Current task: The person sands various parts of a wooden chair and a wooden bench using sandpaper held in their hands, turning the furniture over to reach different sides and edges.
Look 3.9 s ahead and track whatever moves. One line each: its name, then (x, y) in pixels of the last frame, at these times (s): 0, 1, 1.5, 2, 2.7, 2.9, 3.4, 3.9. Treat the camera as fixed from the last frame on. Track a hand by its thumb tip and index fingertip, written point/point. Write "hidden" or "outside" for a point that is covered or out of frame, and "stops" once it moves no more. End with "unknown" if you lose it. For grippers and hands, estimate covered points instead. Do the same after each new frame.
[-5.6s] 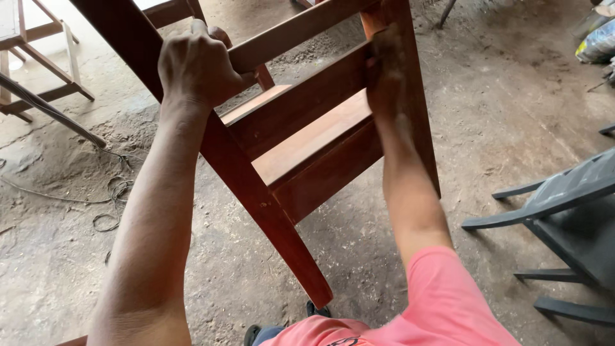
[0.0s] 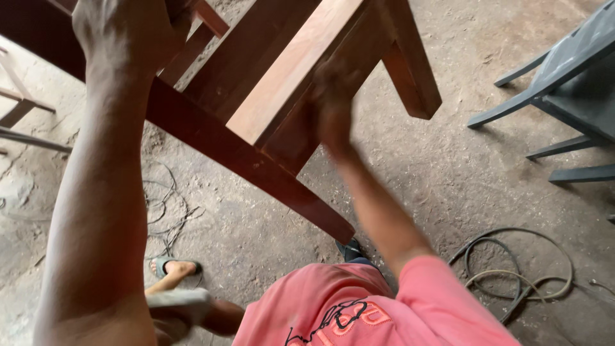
reddish-brown wooden bench: (283, 72) (281, 61) (288, 55) (296, 50) (287, 47) (274, 50) (285, 46) (281, 47)
small reddish folded sandpaper: hidden hidden hidden hidden (186, 99) (163, 86) (99, 50) hidden
left hand: (179, 10)/outside (195, 8)/(156, 2) unknown
right hand: (318, 87)/(318, 70) (336, 62)/(332, 50) (262, 71)/(249, 65) (233, 28)/outside (230, 27)/(221, 7) (230, 31)/(220, 7) (230, 23)/outside (227, 24)/outside

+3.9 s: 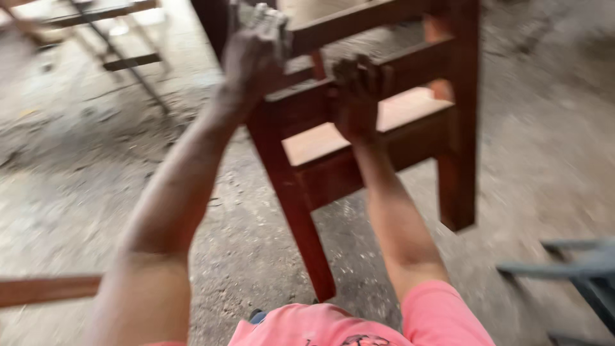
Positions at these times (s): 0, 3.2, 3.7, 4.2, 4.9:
reddish-brown wooden bench: (360, 120) hidden hidden (378, 116) (374, 102)
small reddish folded sandpaper: hidden hidden (418, 120) (418, 131) (394, 132)

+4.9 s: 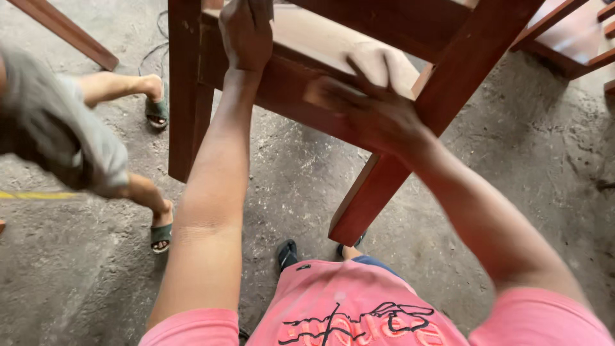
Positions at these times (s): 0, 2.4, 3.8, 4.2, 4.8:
reddish-brown wooden bench: (336, 48) hidden hidden hidden (407, 50)
dark grey sandpaper sheet: hidden hidden (417, 55) (397, 180) (361, 227)
right hand: (321, 119)/(305, 93) (388, 172)/(384, 155) unknown

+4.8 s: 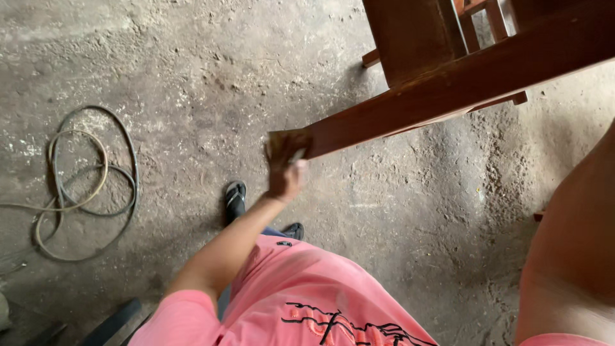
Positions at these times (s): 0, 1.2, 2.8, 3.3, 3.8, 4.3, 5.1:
reddish-brown wooden bench: (461, 38) hidden hidden outside outside outside outside
dark grey sandpaper sheet: (286, 144) (357, 98) outside (400, 60) (390, 52) outside outside
left hand: (309, 154)/(315, 139) (348, 116)/(360, 103) (376, 42)/(381, 52) (395, 69)/(376, 91) (386, 62)/(380, 77) outside outside

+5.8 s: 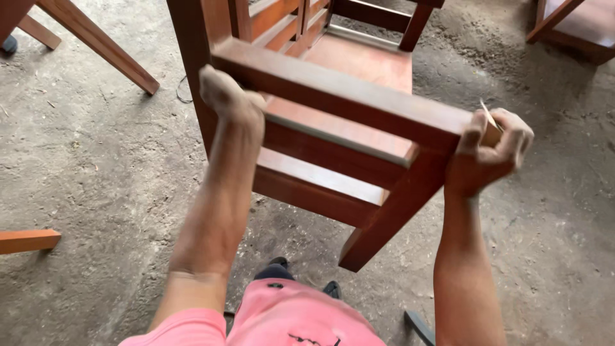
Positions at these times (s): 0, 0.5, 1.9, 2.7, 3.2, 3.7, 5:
reddish-brown wooden bench: (332, 120) (279, 150) (256, 254) stops
dark grey sandpaper sheet: hidden hidden (227, 277) (250, 299) outside outside (307, 330)
small reddish folded sandpaper: (491, 125) (430, 230) outside outside hidden hidden (265, 287)
left hand: (202, 67)/(217, 52) (210, 170)/(214, 169) (234, 297)/(238, 287) (241, 310)/(246, 308) (249, 345)/outside outside/(272, 340) (267, 277)/(262, 275)
right hand: (486, 112)/(492, 119) (425, 238)/(427, 232) outside outside outside outside (289, 323)/(301, 315)

